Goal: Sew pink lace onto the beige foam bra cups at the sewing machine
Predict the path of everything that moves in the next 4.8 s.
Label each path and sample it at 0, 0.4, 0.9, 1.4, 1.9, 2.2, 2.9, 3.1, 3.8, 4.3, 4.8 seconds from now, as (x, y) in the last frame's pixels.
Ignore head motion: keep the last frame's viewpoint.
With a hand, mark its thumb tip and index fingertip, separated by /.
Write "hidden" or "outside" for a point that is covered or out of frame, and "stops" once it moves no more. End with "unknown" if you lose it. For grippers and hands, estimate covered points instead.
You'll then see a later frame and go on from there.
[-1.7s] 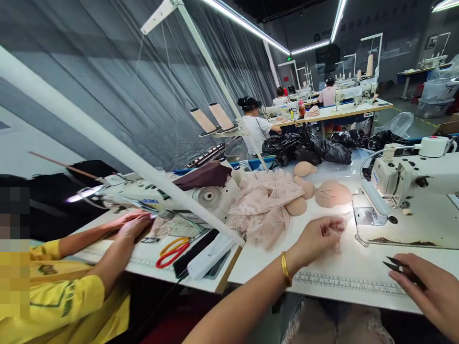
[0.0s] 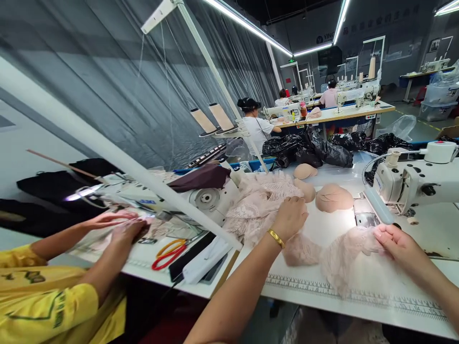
pink lace piece: (347, 253) (348, 254) (340, 265) (356, 298) (333, 220) (330, 225) (330, 225) (331, 222) (368, 231) (338, 220) (342, 228)
beige foam bra cup: (299, 208) (301, 206) (360, 239) (355, 266) (341, 217) (341, 219) (341, 221) (342, 217) (365, 225) (346, 217) (350, 228)
left hand: (307, 212)/(309, 208) (304, 202)/(305, 206) (348, 230)/(345, 224) (367, 254)/(353, 245) (359, 241)/(358, 245) (358, 239)/(356, 243) (367, 241)/(366, 241) (369, 239)/(365, 239) (367, 226)/(370, 223) (365, 249)/(373, 246) (351, 228)/(346, 230)
right hand: (374, 230)/(375, 242) (374, 231)/(374, 243) (376, 244)/(372, 240) (386, 253)/(364, 248) (378, 241)/(363, 244) (390, 240)/(373, 241) (391, 240)/(379, 243) (389, 239)/(381, 242) (390, 231)/(390, 241) (377, 228)/(372, 225) (377, 240)/(369, 238)

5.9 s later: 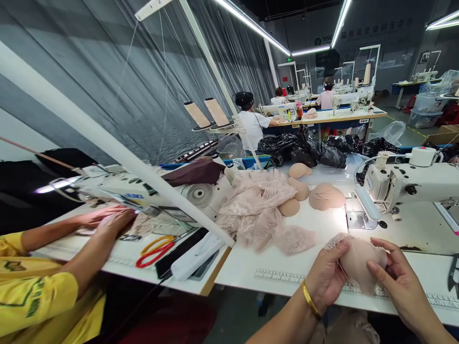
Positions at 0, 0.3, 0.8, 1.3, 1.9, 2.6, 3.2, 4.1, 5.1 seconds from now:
pink lace piece: (356, 263) (359, 262) (367, 287) (368, 275) (370, 272) (369, 252) (370, 243) (368, 233) (366, 235)
beige foam bra cup: (361, 261) (363, 261) (368, 260) (365, 249) (365, 245) (360, 230) (360, 228) (361, 227) (363, 233)
left hand: (348, 241)/(352, 239) (357, 242)/(357, 238) (357, 272)/(355, 276) (354, 255)/(356, 258) (353, 250)/(355, 253) (350, 234)/(350, 239) (346, 227)/(349, 234) (355, 234)/(356, 233) (348, 232)/(358, 229)
right hand: (372, 261)/(369, 239) (371, 264)/(371, 237) (375, 240)/(372, 250) (379, 232)/(370, 238) (381, 229)/(365, 229) (381, 235)/(367, 236) (380, 238)/(370, 242) (387, 226)/(374, 219) (385, 229)/(367, 226)

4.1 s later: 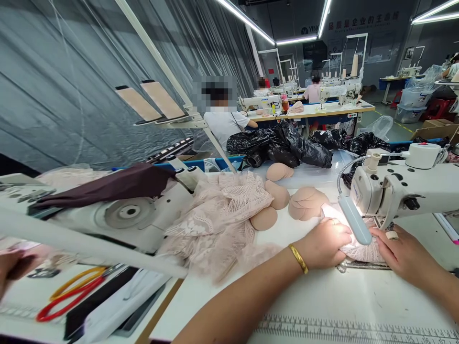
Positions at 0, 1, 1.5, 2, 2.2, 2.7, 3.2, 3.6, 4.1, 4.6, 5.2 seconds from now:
pink lace piece: (360, 249) (357, 251) (358, 250) (359, 252) (359, 251) (364, 251) (345, 226) (335, 208) stops
beige foam bra cup: (351, 242) (354, 249) (356, 248) (357, 250) (357, 249) (359, 249) (341, 221) (335, 208) stops
pink lace piece: (258, 256) (258, 256) (258, 256) (258, 256) (258, 256) (258, 256) (258, 256) (258, 256) (258, 256) (281, 274) (327, 303)
left hand: (344, 251)/(345, 249) (336, 249)/(347, 244) (340, 240)/(348, 244) (342, 240)/(348, 244) (343, 241)/(349, 244) (343, 241)/(349, 244) (347, 253)/(345, 258) (341, 236)/(344, 242) (292, 246)/(296, 236) (283, 277)/(283, 282) (327, 294)/(328, 269)
right hand: (381, 241)/(366, 233) (379, 244)/(359, 239) (377, 242)/(359, 237) (382, 241)/(363, 232) (383, 240)/(367, 241) (383, 240)/(367, 237) (377, 251)/(364, 256) (375, 246)/(362, 248) unknown

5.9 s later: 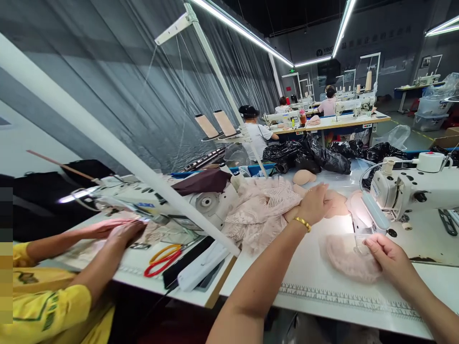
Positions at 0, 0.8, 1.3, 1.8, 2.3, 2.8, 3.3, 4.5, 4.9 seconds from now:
pink lace piece: (351, 258) (365, 269) (361, 270) (335, 222) (336, 221) (335, 220) (344, 215) (349, 208) (346, 236)
beige foam bra cup: (334, 203) (351, 246) (351, 294) (345, 223) (344, 225) (343, 223) (365, 239) (354, 215) (351, 237)
left hand: (330, 203)/(329, 193) (330, 234)/(330, 237) (364, 283)/(368, 256) (356, 250)/(352, 251) (361, 242)/(359, 249) (370, 245)/(363, 246) (371, 234)/(368, 239) unknown
right hand: (367, 239)/(368, 254) (384, 238)/(370, 244) (374, 271)/(360, 268) (375, 246)/(364, 249) (387, 246)/(372, 245) (387, 244)/(375, 246) (385, 240)/(377, 241) (386, 239)/(381, 244) (368, 244)/(363, 230)

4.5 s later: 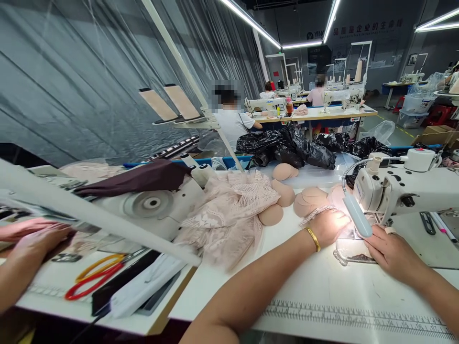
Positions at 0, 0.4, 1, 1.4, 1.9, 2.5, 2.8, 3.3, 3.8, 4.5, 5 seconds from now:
pink lace piece: (331, 210) (327, 244) (342, 290) (343, 281) (346, 283) (348, 283) (340, 274) (366, 289) (375, 279) (369, 271) (362, 261)
beige foam bra cup: (337, 215) (332, 243) (346, 290) (346, 282) (349, 283) (352, 283) (345, 274) (358, 266) (364, 259) (359, 255) (354, 243)
right hand: (369, 243)/(363, 247) (349, 253)/(345, 235) (366, 275)/(355, 249) (361, 284)/(364, 249) (364, 284)/(362, 260) (366, 282)/(367, 255) (367, 297)/(370, 255) (369, 243)/(360, 253) (372, 242)/(360, 248) (374, 240)/(359, 239) (375, 244)/(364, 252)

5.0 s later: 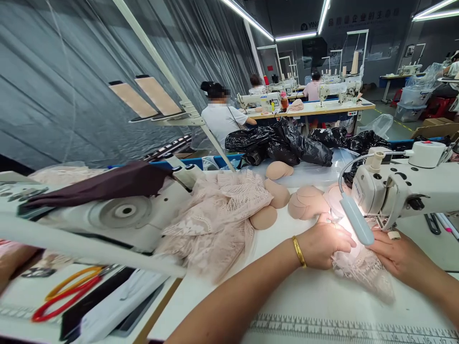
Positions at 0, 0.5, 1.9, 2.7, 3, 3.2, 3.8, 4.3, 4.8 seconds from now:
pink lace piece: (364, 266) (360, 255) (359, 250) (355, 248) (354, 246) (353, 245) (354, 247) (354, 247) (353, 241)
beige foam bra cup: (354, 247) (350, 240) (348, 249) (347, 243) (346, 241) (346, 241) (347, 241) (347, 241) (348, 237)
left hand: (330, 254)/(339, 259) (333, 245)/(350, 245) (335, 265)/(352, 254) (332, 241)/(348, 245) (332, 240)/(347, 243) (333, 240)/(350, 241) (336, 241)/(351, 238) (335, 241)/(350, 240) (342, 240)/(352, 238)
right hand: (377, 247)/(365, 256) (382, 237)/(370, 237) (383, 242)/(371, 247) (371, 244)/(357, 236) (371, 242)/(357, 233) (371, 242)/(358, 233) (374, 238)/(370, 237) (375, 240)/(373, 240) (377, 241)/(369, 235)

